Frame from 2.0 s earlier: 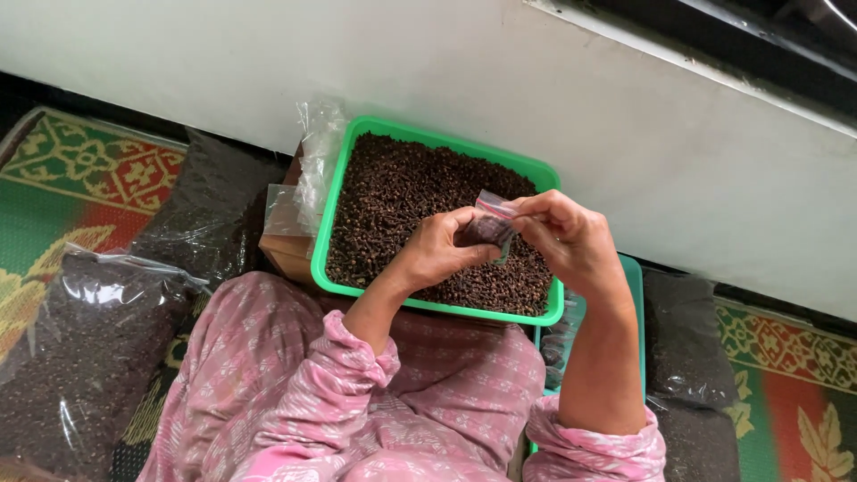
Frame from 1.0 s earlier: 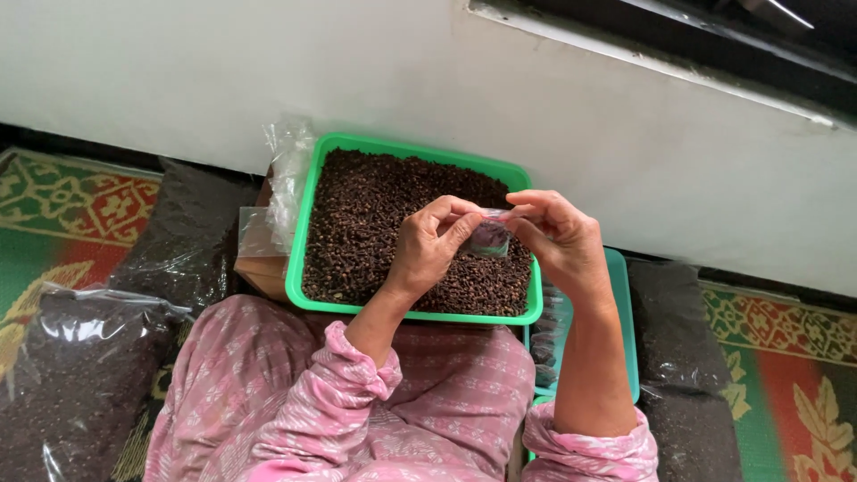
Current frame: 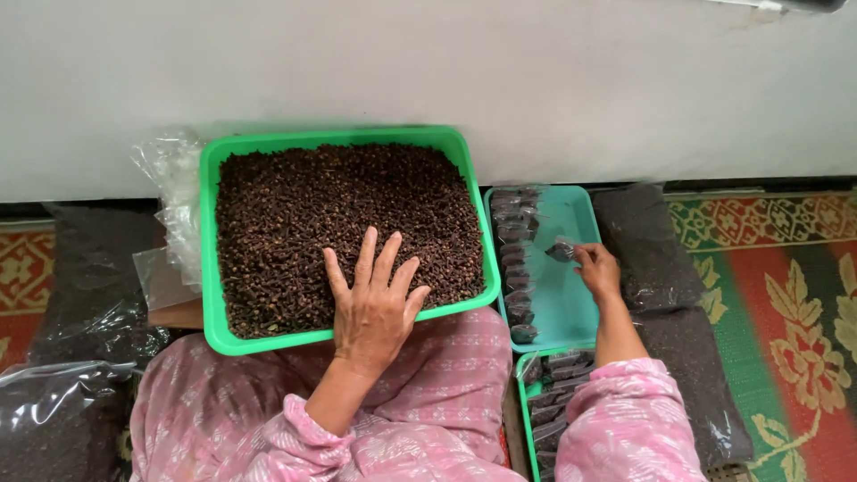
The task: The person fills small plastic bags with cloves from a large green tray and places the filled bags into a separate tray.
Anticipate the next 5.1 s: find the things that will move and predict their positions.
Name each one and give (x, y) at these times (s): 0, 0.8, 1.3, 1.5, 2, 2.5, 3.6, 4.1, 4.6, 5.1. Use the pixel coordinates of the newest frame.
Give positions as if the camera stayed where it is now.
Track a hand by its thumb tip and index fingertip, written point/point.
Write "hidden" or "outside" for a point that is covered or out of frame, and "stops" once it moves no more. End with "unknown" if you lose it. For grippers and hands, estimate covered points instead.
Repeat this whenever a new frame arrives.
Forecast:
small zip bag of cloves: (561, 250) (521, 229) stops
small clear zip bag with red seal: (163, 277) (163, 277) (163, 277) (163, 277) (163, 277) (169, 271) (351, 261) (346, 280) (352, 285) (357, 261)
left hand: (428, 287)/(412, 263) (425, 284)/(421, 251) (370, 275)/(396, 252) (288, 305)/(325, 288) (154, 278)/(118, 266) (174, 266)/(165, 268) (347, 259)/(345, 254) (366, 273)/(342, 271) (376, 281)/(353, 281) (353, 265)/(347, 262)
right hand: (578, 249)/(578, 248) (570, 221)/(576, 203) (271, 182)/(254, 159) (235, 192)/(222, 172) (295, 228)/(280, 208) (368, 256)/(346, 233) (364, 251)/(356, 246) (384, 250)/(373, 218) (376, 271)/(370, 257) (382, 253)/(385, 252)

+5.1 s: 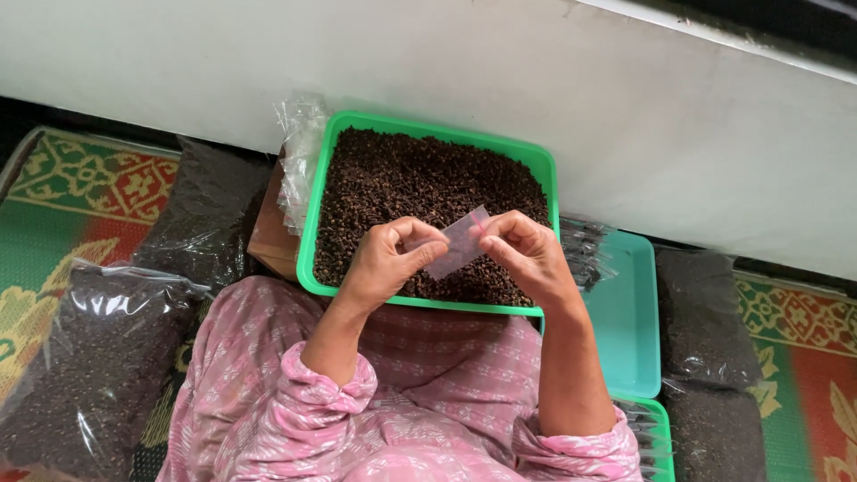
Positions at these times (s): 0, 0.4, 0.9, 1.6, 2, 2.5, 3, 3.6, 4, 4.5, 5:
small clear zip bag with red seal: (453, 244) (457, 243) (470, 218) (471, 220) (459, 232) (403, 224) (406, 228) (359, 216) (405, 208) (443, 205) (447, 201)
left hand: (448, 246)/(441, 243) (445, 235)/(444, 238) (446, 246)/(446, 241) (482, 253)/(455, 172) (484, 248)/(463, 206) (444, 238)/(418, 188) (445, 237)/(422, 201) (402, 213)/(376, 194) (441, 218)/(414, 190) (465, 222)/(445, 188) (464, 215)/(446, 191)
right hand: (478, 242)/(480, 243) (478, 249)/(468, 249) (495, 230)/(485, 233) (472, 243)/(471, 237) (446, 260)/(450, 246) (441, 233)/(438, 197) (449, 233)/(413, 234) (414, 214)/(411, 185) (447, 237)/(448, 224) (485, 229)/(473, 216) (457, 209)/(443, 185)

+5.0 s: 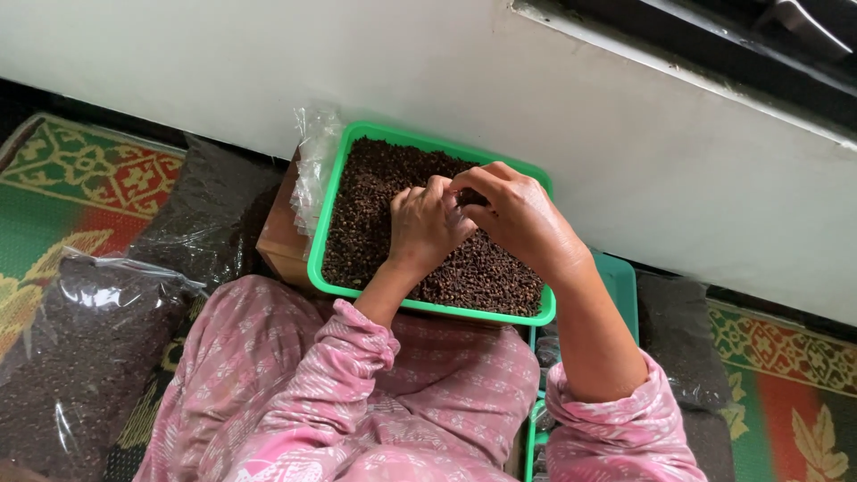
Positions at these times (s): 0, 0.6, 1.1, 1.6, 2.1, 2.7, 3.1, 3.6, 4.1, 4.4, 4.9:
small clear zip bag with red seal: (454, 204) (441, 200) (440, 203) (451, 208) (457, 199) (459, 198) (436, 196) (443, 196) (463, 206) (461, 209) (448, 210)
left hand: (466, 220)/(451, 196) (466, 219)/(444, 181) (465, 223)/(441, 182) (467, 229)/(448, 190) (462, 223)/(452, 183) (483, 219)/(452, 176) (462, 208)/(438, 199) (468, 213)/(444, 196) (496, 222)/(465, 200) (470, 227)/(460, 200) (469, 232)/(451, 190)
right hand: (464, 210)/(452, 186) (471, 269)/(480, 220) (467, 245)/(466, 227) (451, 212)/(452, 183) (454, 221)/(455, 212) (474, 202)/(470, 198) (467, 204)/(467, 178) (447, 263)/(446, 241) (500, 211)/(496, 193) (471, 215)/(464, 198) (477, 249)/(479, 212)

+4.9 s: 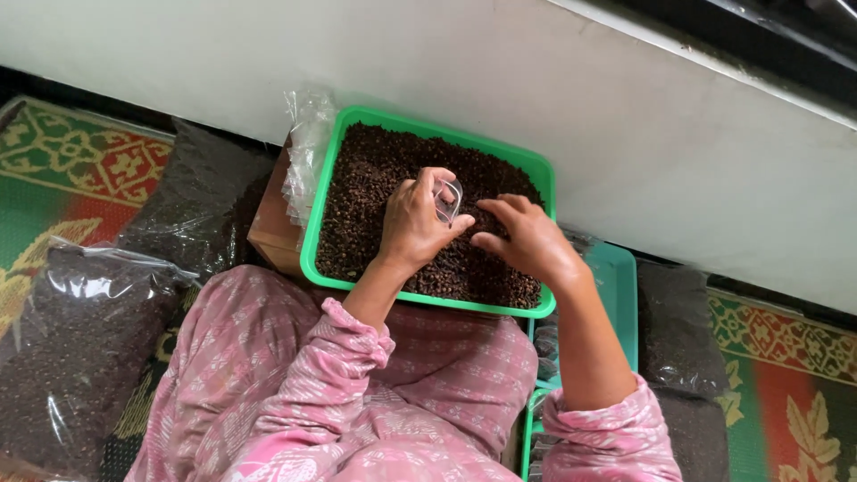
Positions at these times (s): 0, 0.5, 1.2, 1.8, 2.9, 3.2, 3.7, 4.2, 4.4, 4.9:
small clear zip bag with red seal: (446, 199) (451, 199) (457, 199) (481, 197) (487, 201) (491, 207) (498, 216) (627, 234) (681, 272) (594, 302)
left hand: (468, 223)/(450, 179) (468, 219)/(453, 186) (468, 221)/(453, 186) (488, 221)/(482, 191) (491, 222)/(487, 213) (501, 219)/(499, 194) (494, 188)/(491, 199) (508, 259)/(507, 230) (505, 286)/(499, 252) (506, 287)/(499, 258)
right hand: (476, 240)/(479, 202) (458, 258)/(459, 240) (479, 189)/(465, 174) (504, 185)/(493, 172) (499, 206)/(500, 190) (502, 198)/(502, 189) (511, 202)/(518, 177) (621, 231)/(622, 228) (675, 277)/(673, 276) (597, 313)/(596, 309)

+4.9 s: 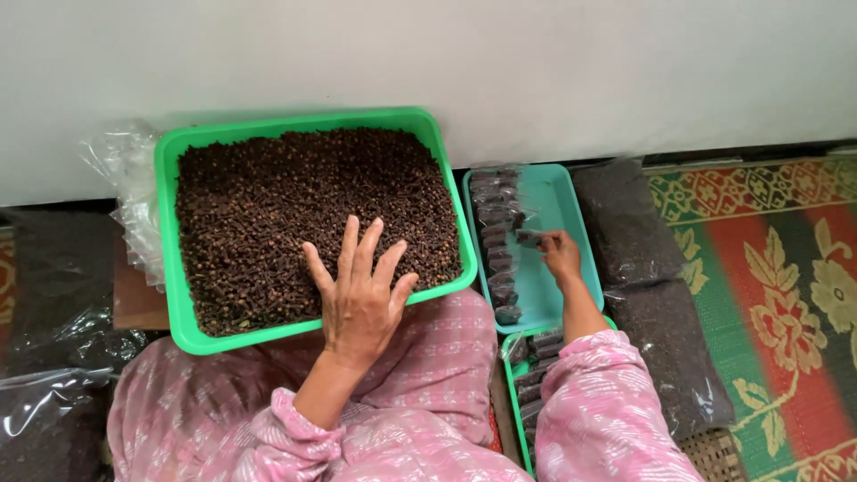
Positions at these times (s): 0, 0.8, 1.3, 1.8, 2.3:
small clear zip bag with red seal: (532, 238) (504, 237) (450, 239) hidden hidden
left hand: (417, 275)/(401, 246) (415, 276)/(398, 246) (381, 272)/(403, 252) (218, 261)/(254, 233) (133, 213)/(138, 209)
right hand: (547, 239)/(545, 236) (516, 236)/(515, 230) (558, 165)/(555, 147) (324, 178)/(290, 141) (354, 223)/(323, 202)

